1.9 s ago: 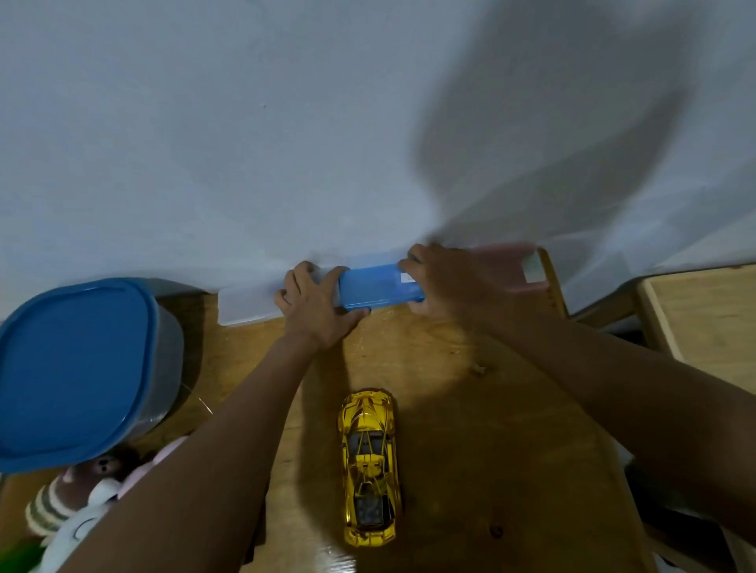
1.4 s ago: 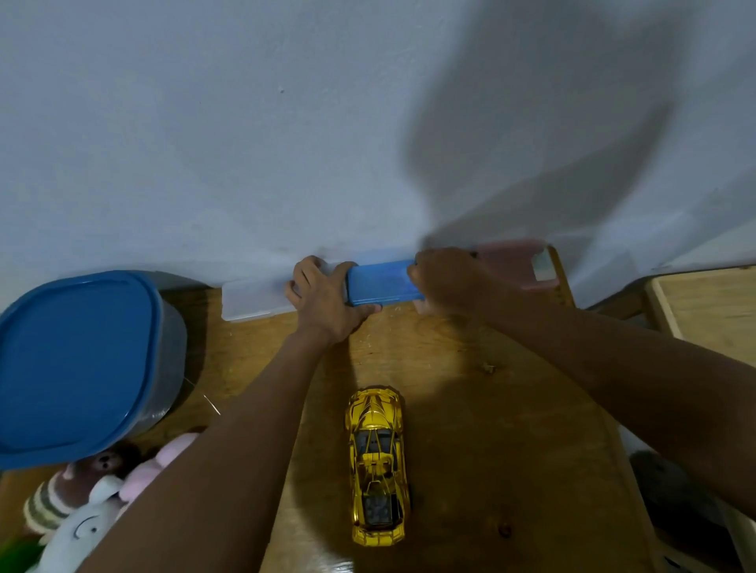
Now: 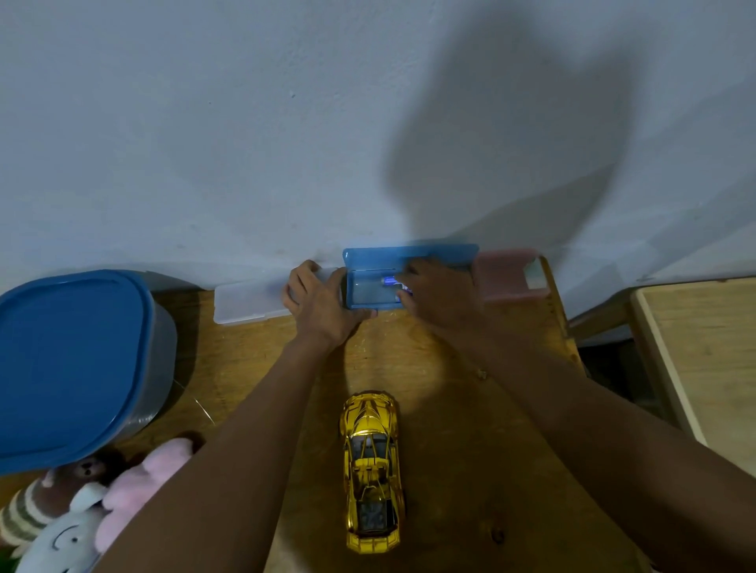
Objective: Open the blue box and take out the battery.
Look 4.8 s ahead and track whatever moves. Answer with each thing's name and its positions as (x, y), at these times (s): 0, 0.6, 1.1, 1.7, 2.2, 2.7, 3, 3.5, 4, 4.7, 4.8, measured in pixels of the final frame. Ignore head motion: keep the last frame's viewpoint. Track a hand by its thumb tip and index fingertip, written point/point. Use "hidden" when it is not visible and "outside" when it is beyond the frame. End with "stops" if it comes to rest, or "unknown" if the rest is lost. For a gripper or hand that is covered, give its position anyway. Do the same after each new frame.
bunch of blue batteries: (396, 284) (391, 293) (391, 297) (384, 289) (417, 347) (426, 352) (441, 346) stops
left hand: (375, 309)/(344, 268) (375, 308)/(344, 268) (375, 309)/(345, 269) (374, 309)/(344, 268) (374, 308)/(345, 269) (375, 308)/(344, 267) (374, 305)/(343, 268) (379, 308)/(343, 273) (376, 294)/(355, 264) (348, 287)/(332, 265) (313, 297)/(293, 270)
right hand: (402, 293)/(407, 289) (385, 296)/(392, 290) (388, 304)/(387, 302) (385, 291)/(381, 291) (414, 352)/(418, 340) (419, 355)/(424, 332) (434, 320)/(442, 299) (428, 297)/(426, 267) (430, 295)/(425, 270) (423, 297)/(422, 278) (408, 295)/(410, 275)

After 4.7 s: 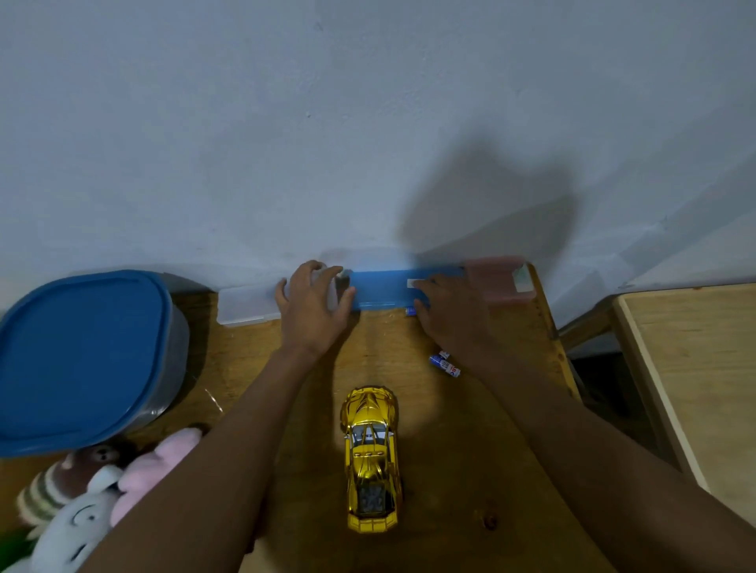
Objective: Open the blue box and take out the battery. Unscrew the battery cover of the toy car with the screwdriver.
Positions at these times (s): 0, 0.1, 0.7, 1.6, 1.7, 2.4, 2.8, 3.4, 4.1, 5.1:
black-handled screwdriver: hidden hidden hidden hidden hidden (275, 294) (270, 292) (277, 290) (404, 383) (456, 452)
gold toy car: (371, 458) (371, 458) (371, 458) (371, 458) (371, 458) (371, 458) (371, 458) (371, 458) (370, 455) (355, 452)
left hand: (351, 288)/(336, 268) (318, 297)/(300, 272) (260, 319)/(244, 285) (254, 320)/(224, 294) (254, 320)/(225, 295) (269, 315)/(242, 297) (268, 313)/(245, 308) (269, 313)/(247, 309) (372, 430)/(343, 407) (342, 447)/(376, 440)
right hand: (420, 298)/(418, 281) (405, 296)/(407, 278) (319, 325)/(312, 293) (282, 312)/(297, 313) (283, 308)/(301, 309) (287, 290)/(297, 296) (306, 293)/(301, 293) (284, 297)/(299, 296) (411, 383)/(399, 398) (436, 452)/(434, 465)

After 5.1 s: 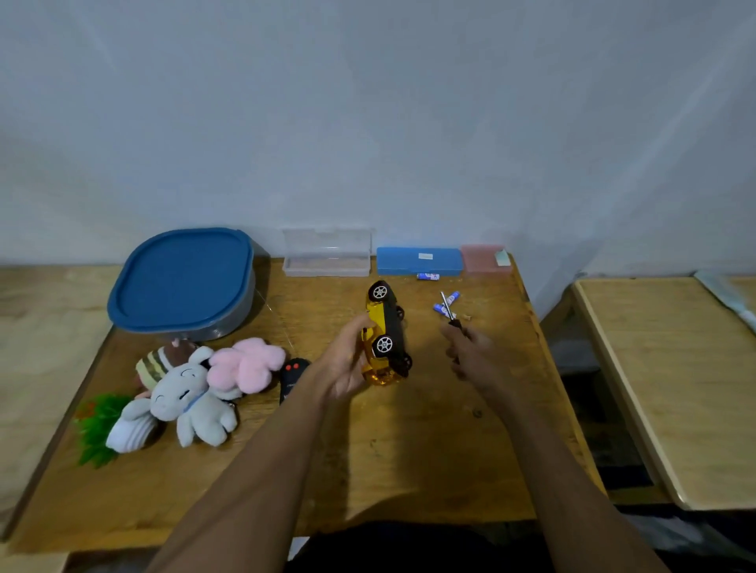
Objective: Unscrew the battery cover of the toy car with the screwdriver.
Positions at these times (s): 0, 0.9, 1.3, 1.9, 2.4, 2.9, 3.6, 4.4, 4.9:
black-handled screwdriver: (454, 320) (406, 303) (398, 302) (399, 287) (405, 288) (394, 301) (386, 298) (391, 287) (387, 287)
gold toy car: (385, 333) (368, 315) (358, 314) (364, 301) (366, 305) (359, 301) stops
left hand: (380, 319)/(399, 329) (355, 289)/(381, 301) (351, 292)/(377, 305) (356, 282)/(380, 294) (360, 288)/(385, 295) (353, 283)/(377, 289) (354, 284)/(372, 297) (349, 277)/(376, 293) (350, 278)/(371, 290)
right hand: (441, 321)/(439, 335) (385, 308)/(382, 311) (374, 305)/(371, 309) (380, 294)/(376, 294) (381, 293)/(385, 290) (397, 299)/(390, 303) (388, 289)/(390, 301) (382, 277)/(389, 286) (375, 278)/(383, 282)

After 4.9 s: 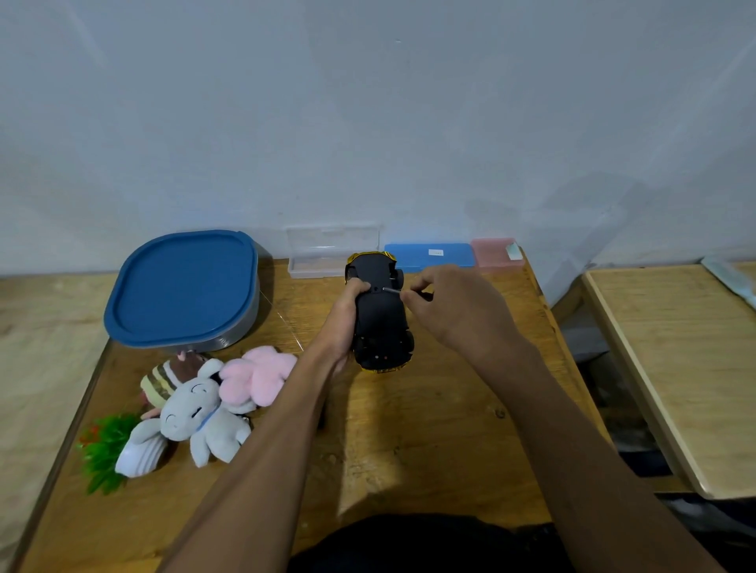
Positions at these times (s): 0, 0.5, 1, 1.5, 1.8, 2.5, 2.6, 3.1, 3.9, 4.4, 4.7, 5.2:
black-handled screwdriver: (415, 293) (417, 304) (423, 298) (412, 301) (408, 301) (409, 304) (410, 303) (413, 307) (410, 300) (402, 295) (397, 292) (403, 285)
left hand: (370, 283)/(391, 294) (377, 302)/(392, 310) (394, 305)/(374, 283) (362, 291)/(366, 281) (366, 291)/(368, 290) (361, 294)/(384, 296) (361, 292)/(384, 294) (375, 303)/(391, 301) (369, 299)/(380, 296) (366, 302)/(358, 295) (360, 294)/(381, 290) (361, 287)/(370, 288)
right hand: (403, 285)/(409, 287) (404, 301)/(410, 300) (416, 292)/(418, 291) (401, 297)/(404, 296) (398, 298)/(402, 295) (399, 301)/(403, 297) (400, 300)/(405, 296) (402, 305)/(406, 301) (407, 295)/(399, 293) (401, 296)/(390, 283) (400, 274)/(422, 294) (399, 289)/(399, 281)

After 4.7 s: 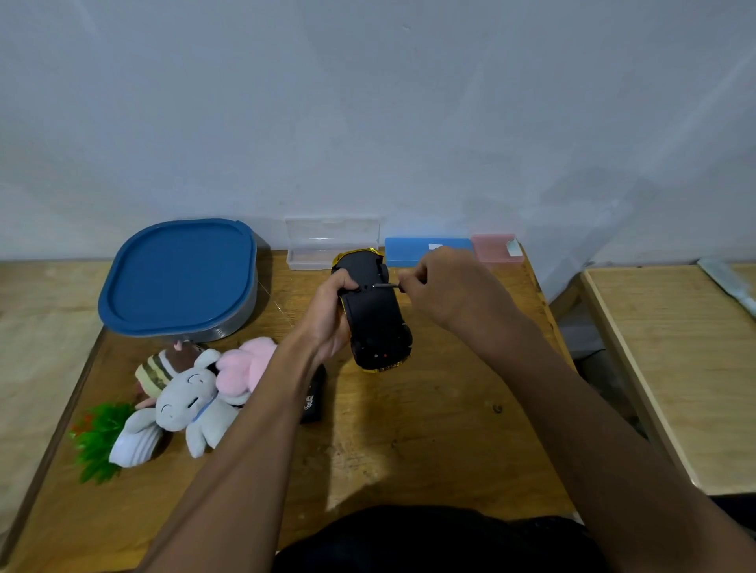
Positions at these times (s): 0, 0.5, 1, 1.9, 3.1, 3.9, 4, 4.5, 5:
black-handled screwdriver: (399, 285) (406, 278) (399, 289) (384, 277) (380, 279) (379, 281) (380, 281) (378, 283) (377, 287)
gold toy car: (372, 308) (370, 309) (365, 315) (353, 305) stops
left hand: (361, 287)/(382, 283) (362, 279)/(371, 281) (349, 279)/(355, 272) (340, 272)/(347, 269) (335, 281)/(353, 286) (342, 286)/(350, 285) (342, 288)/(351, 287) (337, 286)/(344, 284) (340, 283)/(352, 289)
right hand: (403, 266)/(424, 287) (402, 282)/(401, 274) (387, 286)/(405, 282) (388, 272)/(389, 269) (376, 268)/(372, 261) (372, 270)/(378, 278) (370, 273)/(374, 279) (390, 284)/(370, 270) (374, 277)/(372, 284)

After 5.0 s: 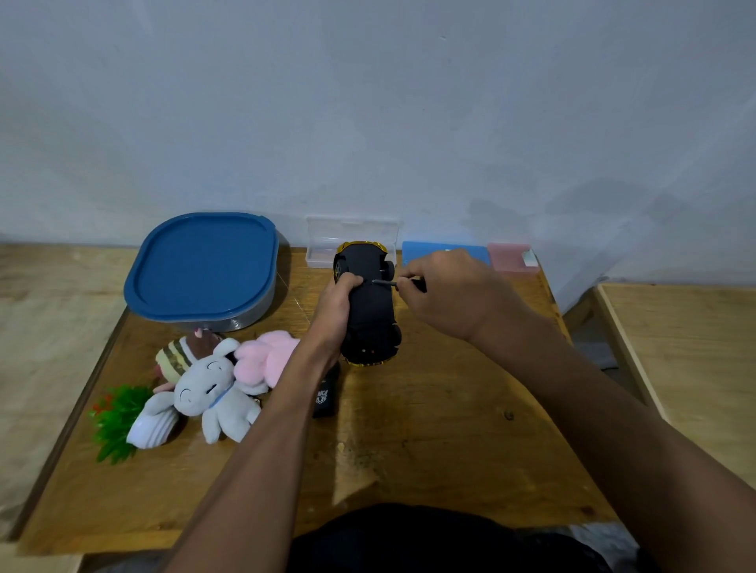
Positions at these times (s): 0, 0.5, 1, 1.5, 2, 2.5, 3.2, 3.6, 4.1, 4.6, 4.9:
black-handled screwdriver: (402, 284) (402, 280) (400, 282) (399, 282) (404, 287) (404, 285) (409, 289) (377, 303) (388, 281) (386, 270) (386, 268)
gold toy car: (367, 302) (367, 308) (367, 309) (368, 310) (367, 313) (367, 309) (367, 313) (377, 316) (385, 316) (387, 312) (384, 309)
left hand: (363, 280)/(372, 287) (365, 285)/(362, 290) (367, 287)/(363, 288) (366, 285)/(369, 292) (372, 294)/(366, 289) (358, 280)/(380, 286) (348, 282)/(378, 289) (353, 287)/(388, 296) (365, 289)/(398, 297) (365, 285)/(395, 296) (366, 282)/(393, 291)
right hand: (401, 274)/(396, 281) (406, 277)/(397, 264) (411, 279)/(391, 272) (410, 280)/(393, 272) (412, 283)/(393, 277) (401, 269)/(425, 288) (398, 296)/(424, 306) (371, 311)/(370, 281) (382, 289)/(381, 294) (381, 279)/(390, 298) (379, 277)/(387, 295)

